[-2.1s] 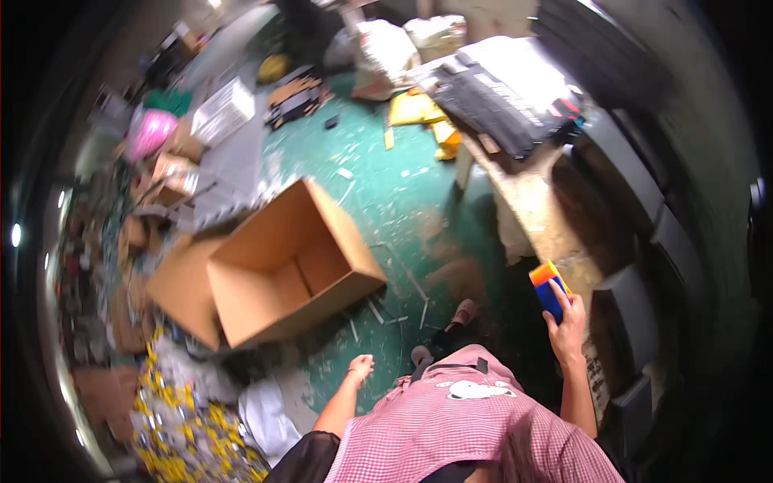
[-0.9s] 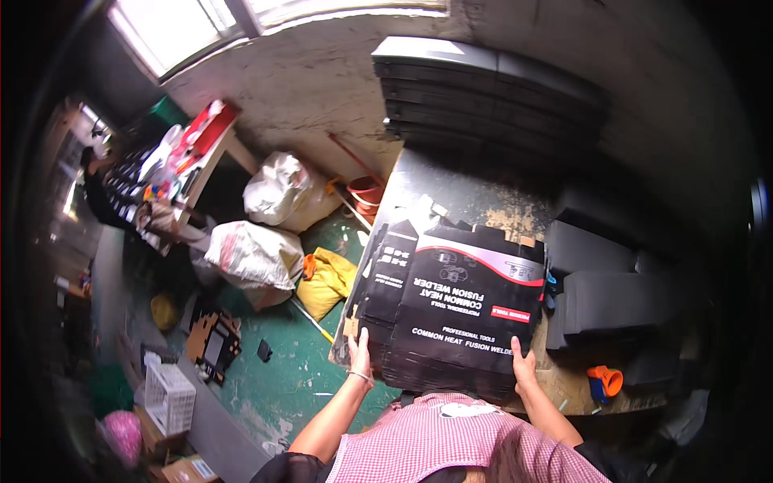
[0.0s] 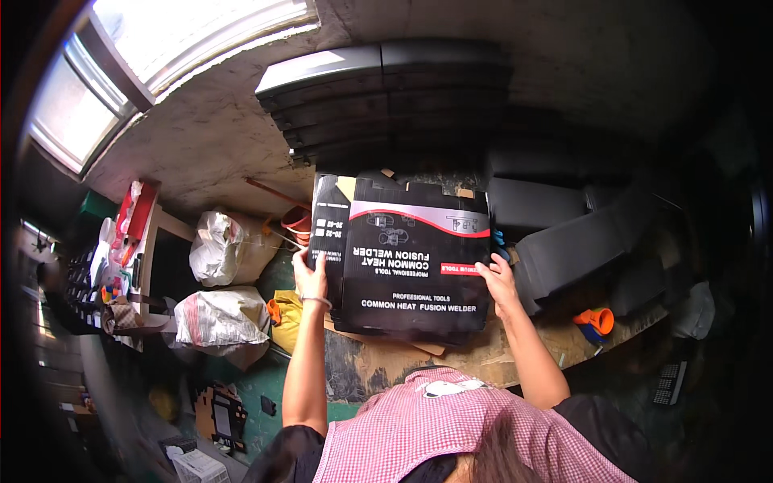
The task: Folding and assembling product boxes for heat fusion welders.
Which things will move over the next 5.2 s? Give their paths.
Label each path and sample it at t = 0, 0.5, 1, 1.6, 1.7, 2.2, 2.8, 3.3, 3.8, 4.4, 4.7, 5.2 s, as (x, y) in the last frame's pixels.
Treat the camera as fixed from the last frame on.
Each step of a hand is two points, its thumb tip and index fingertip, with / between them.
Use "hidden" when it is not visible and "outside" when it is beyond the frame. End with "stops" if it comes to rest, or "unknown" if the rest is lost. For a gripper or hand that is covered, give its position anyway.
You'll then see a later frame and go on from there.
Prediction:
black welder product box: (408, 248) (463, 415) (541, 378) (537, 371) (536, 370) (527, 359) (414, 382) (474, 418) (497, 411) (468, 395) (515, 397) (485, 361)
dark grey tool case: (574, 251) (574, 251) (574, 251) (574, 251) (574, 251) (574, 251) (574, 251) (540, 264) (565, 241) (612, 386) (558, 479) (521, 424)
left hand: (319, 255)/(305, 248) (325, 413)/(301, 397) (470, 433)/(451, 398) (472, 400)/(471, 388) (482, 395)/(471, 385) (484, 410)/(448, 379) (383, 439)/(404, 427) (493, 437)/(481, 414) (456, 421)/(448, 415) (422, 406)/(410, 409) (423, 413)/(417, 411) (423, 412)/(398, 408)
right hand: (475, 265)/(488, 253) (567, 416)/(545, 408) (593, 327)/(596, 303) (582, 327)/(576, 314) (581, 324)/(576, 316) (572, 304)/(568, 286) (569, 292)/(567, 274) (565, 280)/(565, 260) (566, 267)/(571, 255) (669, 326)/(673, 311) (566, 407)/(565, 406) (536, 365)/(533, 357)

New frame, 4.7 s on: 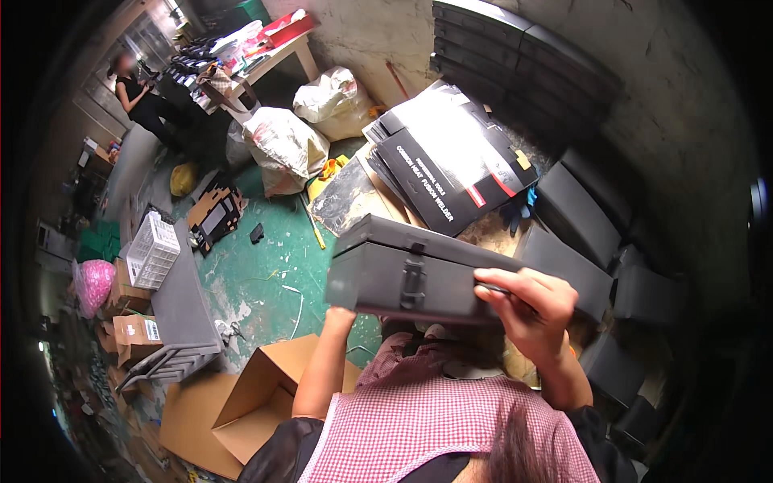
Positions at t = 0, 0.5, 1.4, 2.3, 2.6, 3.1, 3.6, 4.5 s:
black welder product box: (441, 332) (448, 265) (447, 275) (439, 272) (446, 278) (443, 275) (335, 223) (313, 189)
left hand: (367, 260)/(364, 259) (369, 253)/(356, 237) (373, 283)/(373, 257) (395, 294)/(415, 258) (394, 299)/(411, 263) (441, 304)/(466, 272) (326, 241)/(319, 210) (355, 197)/(344, 165)
right hand: (485, 292)/(487, 273) (486, 280)/(489, 263) (490, 316)/(501, 297) (461, 306)/(473, 260) (462, 313)/(462, 292) (464, 300)/(465, 300) (490, 241)/(505, 245) (509, 210)/(510, 225)

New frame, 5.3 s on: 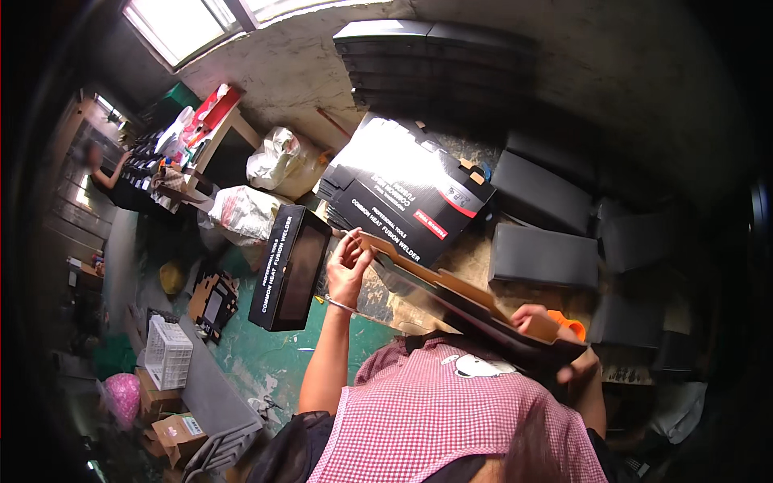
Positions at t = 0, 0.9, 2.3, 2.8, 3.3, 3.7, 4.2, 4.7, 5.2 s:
black welder product box: (465, 302) (482, 306) (388, 331) (416, 340) (421, 294) (453, 295) (447, 305) (454, 303) (456, 308)
dark grey tool case: (543, 257) (543, 257) (543, 257) (585, 315) (439, 404) (456, 303) (453, 308) (453, 308) hidden
left hand: (367, 251)/(356, 229) (397, 279)/(404, 268) (318, 362)/(344, 352) (338, 398)/(354, 377) (368, 336)/(355, 322) (372, 336)/(367, 321) (387, 337)/(352, 316) (370, 306)/(353, 289) (413, 348)/(401, 322)
right hand: (554, 371)/(521, 317) (551, 300)/(549, 282) (531, 305)/(536, 293) (639, 284)/(649, 291) (488, 384)/(490, 340) (443, 315)/(447, 302) (560, 291)/(560, 278) (508, 313)/(516, 288) (484, 322)/(483, 272)

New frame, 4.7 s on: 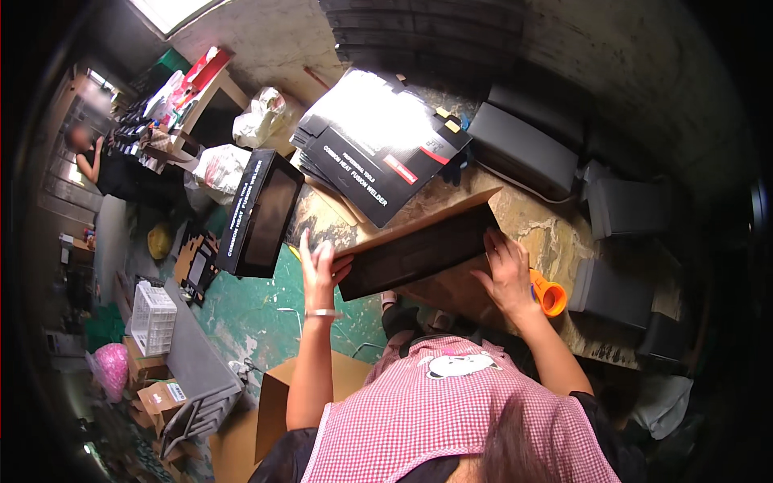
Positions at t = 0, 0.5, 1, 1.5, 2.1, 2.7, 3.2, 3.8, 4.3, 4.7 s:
black welder product box: (417, 248) (419, 255) (408, 252) (418, 251) (417, 254) (309, 275) (267, 271) (274, 226) stops
black welder product box: hidden hidden hidden hidden hidden (371, 134) (376, 143) (476, 196) (456, 209) (485, 243)
left hand: (327, 247)/(315, 233) (375, 299)/(362, 268) (368, 287)/(373, 257) (399, 306)/(391, 255) (429, 280)/(430, 240) (319, 298)/(293, 255) (280, 290)/(245, 249) (313, 213)/(284, 191) (355, 198)/(349, 162) (400, 233)/(391, 191)
right hand: (480, 266)/(488, 238) (452, 274)/(452, 219) (450, 261)/(440, 224) (445, 285)/(441, 273) (458, 277)/(460, 273) (461, 225)/(462, 221) (466, 166)/(469, 175) (608, 219)/(608, 209) (583, 305)/(554, 255) (547, 262)/(561, 240)

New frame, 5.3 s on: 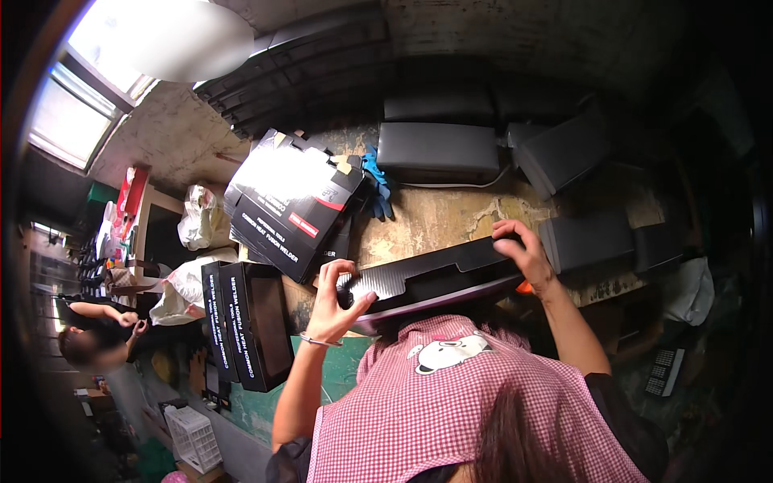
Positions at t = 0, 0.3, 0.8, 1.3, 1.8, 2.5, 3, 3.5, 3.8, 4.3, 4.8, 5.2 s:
black welder product box: (431, 281) (425, 278) (380, 259) (384, 325) (355, 271) (373, 287) (395, 307) (367, 302) (372, 318) (378, 305) (385, 300) (380, 297)
dark grey tool case: (564, 151) (564, 151) (564, 151) (561, 154) (526, 144) (541, 196) (361, 301) (388, 292) hidden hidden hidden hidden
left hand: (368, 295)/(352, 270) (373, 291)/(346, 259) (303, 293)/(269, 262) (323, 341)/(341, 338) (298, 355)/(299, 340) (331, 335)/(313, 329) (320, 343)/(312, 330) (299, 310)/(289, 307) (345, 353)/(336, 337) (360, 337)/(339, 307) (362, 341)/(351, 310) (407, 319)/(377, 272)
right hand: (495, 250)/(498, 234) (472, 258)/(489, 220) (559, 186)/(563, 181) (583, 177)/(576, 179) (535, 111)/(573, 122) (567, 191)/(552, 132) (404, 309)/(335, 294) (450, 280)/(449, 251) (434, 298)/(427, 287) (419, 296)/(397, 258) (413, 303)/(397, 278) (405, 307)/(414, 310)

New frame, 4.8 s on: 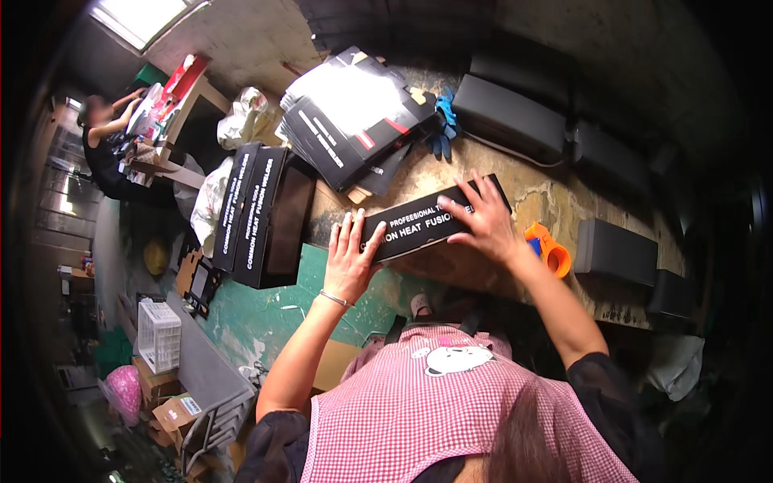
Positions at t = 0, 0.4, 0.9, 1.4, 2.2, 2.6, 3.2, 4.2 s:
black welder product box: (429, 221) (424, 219) (425, 227) (338, 262) (306, 206) (300, 201) stops
black welder product box: hidden hidden (356, 107) (350, 95) (368, 74) (466, 52) (503, 169) (495, 159)
left hand: (382, 265)/(387, 223) (437, 256)/(427, 194) (436, 252)/(446, 205) (358, 292)/(324, 250) (325, 221)/(295, 192) (343, 127)/(325, 123) (343, 162)/(328, 131) (411, 228)/(394, 198)
right hand: (451, 239)/(446, 206) (441, 241)/(447, 249) (525, 192)/(521, 184) (398, 126)/(402, 141) (433, 65)/(436, 64) (578, 194)/(571, 169) (561, 288)/(539, 222) (527, 230)/(545, 215)

